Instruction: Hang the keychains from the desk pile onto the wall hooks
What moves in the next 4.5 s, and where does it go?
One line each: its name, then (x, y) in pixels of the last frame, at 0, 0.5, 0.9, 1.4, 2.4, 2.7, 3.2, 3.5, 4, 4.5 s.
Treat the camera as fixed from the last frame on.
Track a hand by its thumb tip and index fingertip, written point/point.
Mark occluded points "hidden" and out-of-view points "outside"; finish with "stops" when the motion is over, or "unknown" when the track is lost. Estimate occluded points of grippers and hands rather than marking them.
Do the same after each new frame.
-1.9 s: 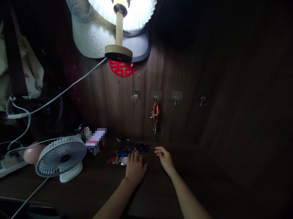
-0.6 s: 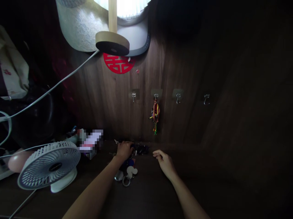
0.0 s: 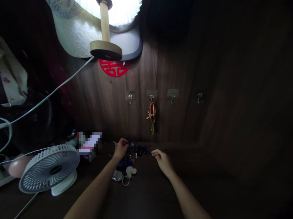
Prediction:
blue teardrop key fob: (127, 144) (135, 150) (141, 160) (149, 154) (174, 110) stops
left hand: (126, 145)/(128, 142) (134, 150)/(133, 152) (139, 162)/(140, 162) (137, 168)/(141, 165) (138, 169)/(143, 169) (138, 169)/(142, 169) (138, 171)/(143, 170) (138, 171)/(143, 170) (135, 170)/(140, 168) (130, 169)/(132, 166)
right hand: (156, 155)/(151, 154) (154, 156)/(150, 155) (143, 159)/(142, 158) (150, 147)/(150, 147) (172, 104)/(175, 104) (172, 107)/(174, 107) (166, 130)/(168, 128) (157, 146)/(157, 145) (151, 155)/(150, 156) (152, 154)/(150, 156)

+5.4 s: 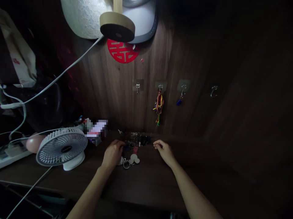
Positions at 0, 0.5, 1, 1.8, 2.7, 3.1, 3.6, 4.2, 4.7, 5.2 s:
keychain with dark blue fob and metal clasp: hidden hidden hidden hidden (128, 146) (132, 141) (145, 139) (150, 141) stops
silver key ring: hidden hidden hidden (136, 136) (147, 153) (147, 153) (147, 153) (147, 153) hidden hidden
left hand: (121, 147)/(125, 145) (133, 146)/(133, 145) (129, 141)/(131, 141) (136, 133)/(134, 132) (128, 148)/(128, 145) (129, 140)/(131, 139) (143, 136)/(142, 136) (147, 140)/(147, 136) (149, 142)/(150, 142) (148, 142)/(149, 144)
right hand: (156, 144)/(153, 145) (156, 144)/(154, 145) (157, 144)/(154, 145) (157, 145)/(154, 145) (156, 144)/(154, 145) (157, 144)/(154, 145) (151, 144)/(148, 142) (156, 140)/(155, 139) (155, 140)/(152, 140) (151, 142)/(151, 141)

